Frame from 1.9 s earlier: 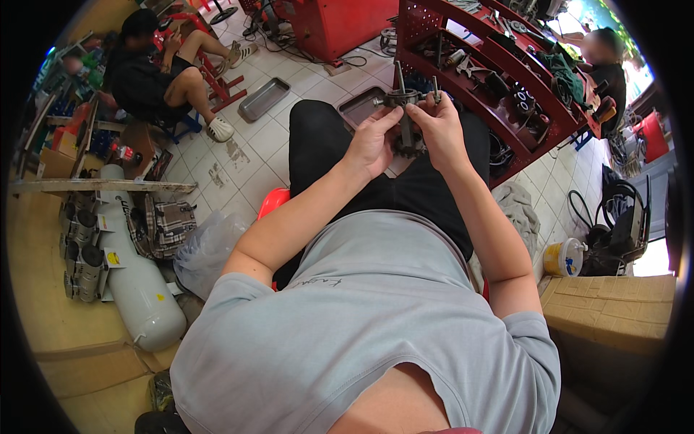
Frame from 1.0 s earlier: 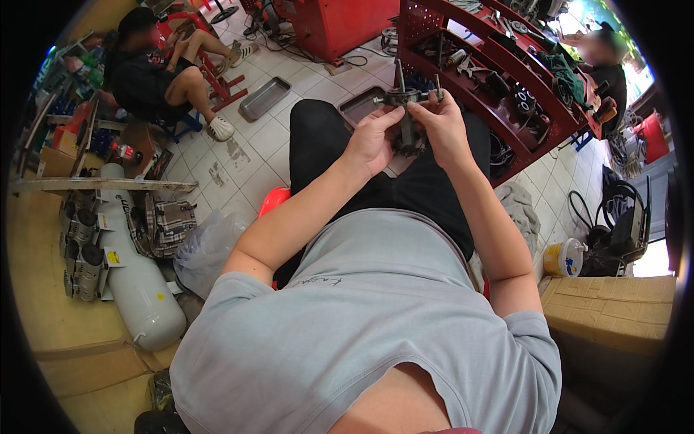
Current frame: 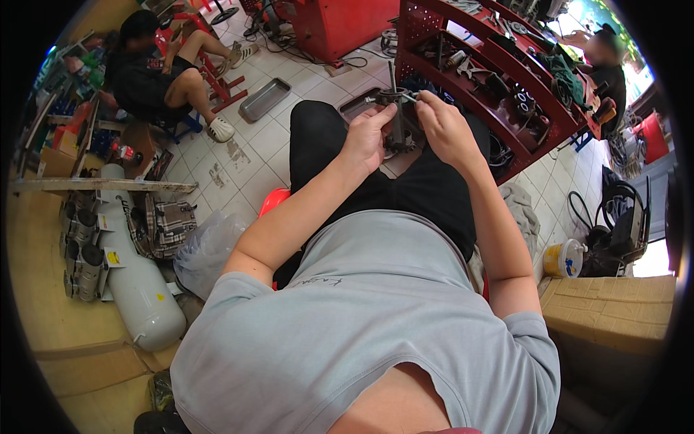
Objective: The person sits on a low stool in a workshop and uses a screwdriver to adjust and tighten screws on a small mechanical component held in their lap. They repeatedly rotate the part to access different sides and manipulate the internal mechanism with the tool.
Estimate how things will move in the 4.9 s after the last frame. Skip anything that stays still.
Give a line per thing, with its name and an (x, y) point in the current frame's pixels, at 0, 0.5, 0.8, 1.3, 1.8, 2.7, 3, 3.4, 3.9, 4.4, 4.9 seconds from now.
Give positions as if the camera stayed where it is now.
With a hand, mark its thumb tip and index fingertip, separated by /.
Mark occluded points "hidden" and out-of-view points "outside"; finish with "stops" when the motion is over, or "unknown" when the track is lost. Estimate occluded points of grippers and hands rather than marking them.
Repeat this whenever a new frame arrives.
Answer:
silver hex bolt: (410, 98) (410, 114) (408, 112) (407, 113) hidden hidden hidden hidden hidden hidden hidden
left hand: (392, 104)/(397, 105) (396, 109)/(397, 112) (401, 113)/(400, 118) (399, 114)/(400, 119) (398, 116)/(400, 122) (395, 117)/(397, 123) (399, 119)/(404, 123) (397, 115)/(399, 122) (397, 114)/(401, 119) (398, 113)/(407, 118) (404, 120)/(409, 126)
right hand: (420, 106)/(421, 107) (410, 120)/(422, 121) (409, 120)/(420, 121) (407, 118)/(421, 122) (408, 118)/(418, 123) (401, 119)/(417, 123) (406, 126)/(421, 124) (407, 125)/(418, 119) (408, 124)/(415, 116) (407, 129)/(405, 121) (408, 126)/(410, 119)

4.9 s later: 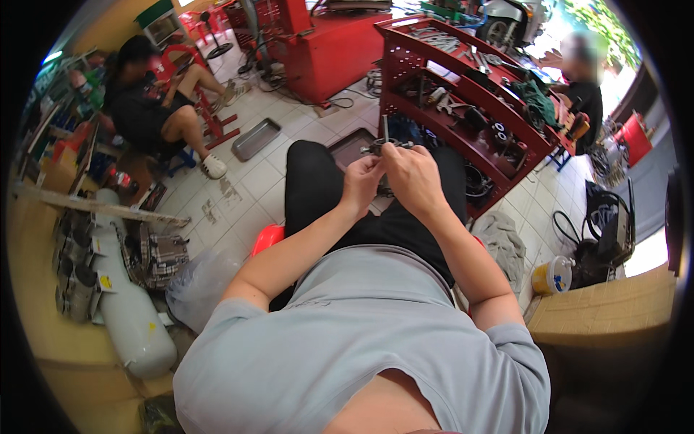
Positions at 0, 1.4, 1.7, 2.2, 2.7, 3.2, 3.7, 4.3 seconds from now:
metal ring puller assembly with central shaft: (384, 146) (375, 123) (372, 121) (369, 127) stops
left hand: (386, 159)/(391, 165) (377, 144)/(378, 140) (374, 143)/(376, 139) (365, 147)/(371, 140) (370, 150)/(372, 144) stops
right hand: (389, 165)/(390, 158) (391, 163)/(405, 167) (387, 173)/(401, 169) (382, 177)/(398, 168) (380, 179)/(397, 171) (386, 173)/(403, 160) (385, 176)/(402, 163) (385, 173)/(402, 166)

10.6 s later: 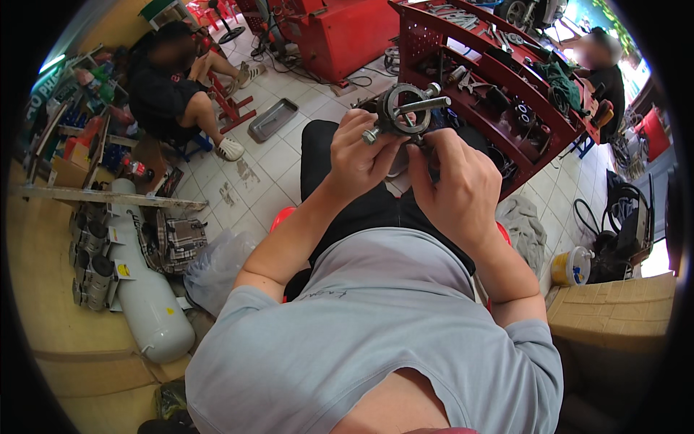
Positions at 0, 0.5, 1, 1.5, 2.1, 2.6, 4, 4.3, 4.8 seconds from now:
metal ring puller assembly with central shaft: (403, 110) (404, 111) (403, 111) (403, 111) (399, 104) (387, 94) (408, 105) stops
silver hex bolt: (419, 141) (419, 141) (419, 140) (417, 139) (414, 125) (403, 114) (387, 116) (392, 124) (392, 125)
left hand: (395, 136)/(400, 130) (396, 136)/(402, 130) (396, 136)/(401, 131) (398, 136)/(402, 132) (404, 128)/(403, 122) (388, 121)/(389, 110) (409, 136)/(412, 121) (411, 142)/(417, 127) (411, 141)/(417, 126)
right hand: (415, 151)/(431, 147) (416, 150)/(435, 154) (415, 148)/(434, 154) (411, 149)/(433, 160) (407, 151)/(427, 128) (407, 152)/(410, 132) (424, 126)/(434, 113) stops

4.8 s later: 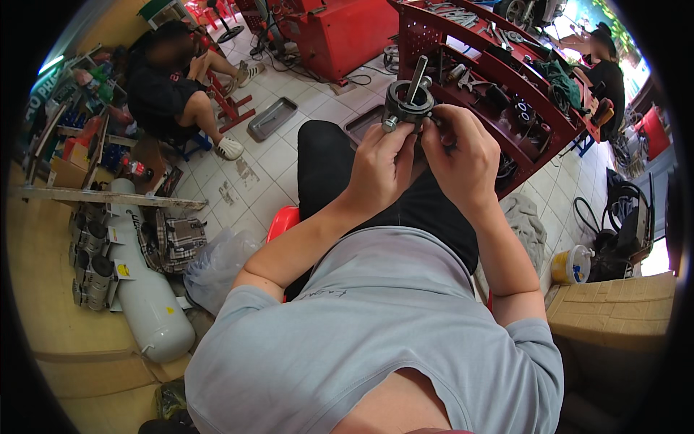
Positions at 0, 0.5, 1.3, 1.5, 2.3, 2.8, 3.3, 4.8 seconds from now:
metal ring puller assembly with central shaft: (409, 104) (408, 105) (415, 88) (421, 89) (423, 113) (425, 111) (424, 105) (417, 99)
left hand: (411, 139)/(417, 123) (412, 140)/(416, 125) (411, 94)/(417, 97) (415, 91)/(419, 97) (383, 173)/(376, 167) (382, 168)/(378, 161) (381, 173)/(382, 173) (408, 118)/(407, 123)
right hand: (428, 123)/(435, 113) (428, 124)/(435, 114) (400, 106)/(399, 100) (405, 101)/(403, 102) (415, 122)/(412, 118) (416, 121)/(412, 118) (410, 113)/(412, 116) (408, 103)/(408, 102)

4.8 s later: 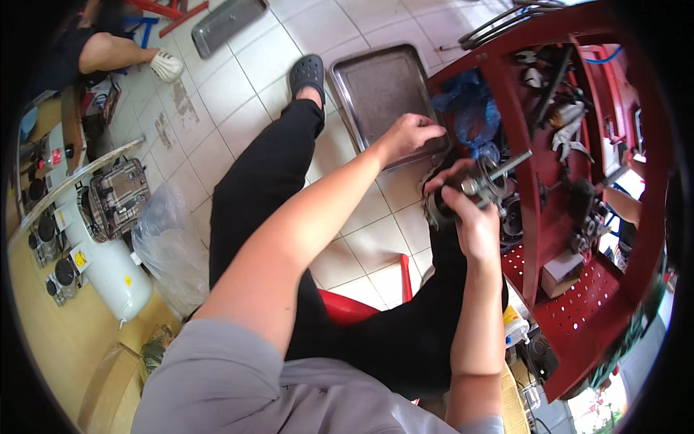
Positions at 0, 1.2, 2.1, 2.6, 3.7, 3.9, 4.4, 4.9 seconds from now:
metal ring puller assembly with central shaft: (472, 188) outside outside outside outside outside outside outside
left hand: (440, 133)/(435, 132) outside outside outside outside outside outside outside
right hand: (448, 186)/(451, 172) outside outside outside outside outside outside outside

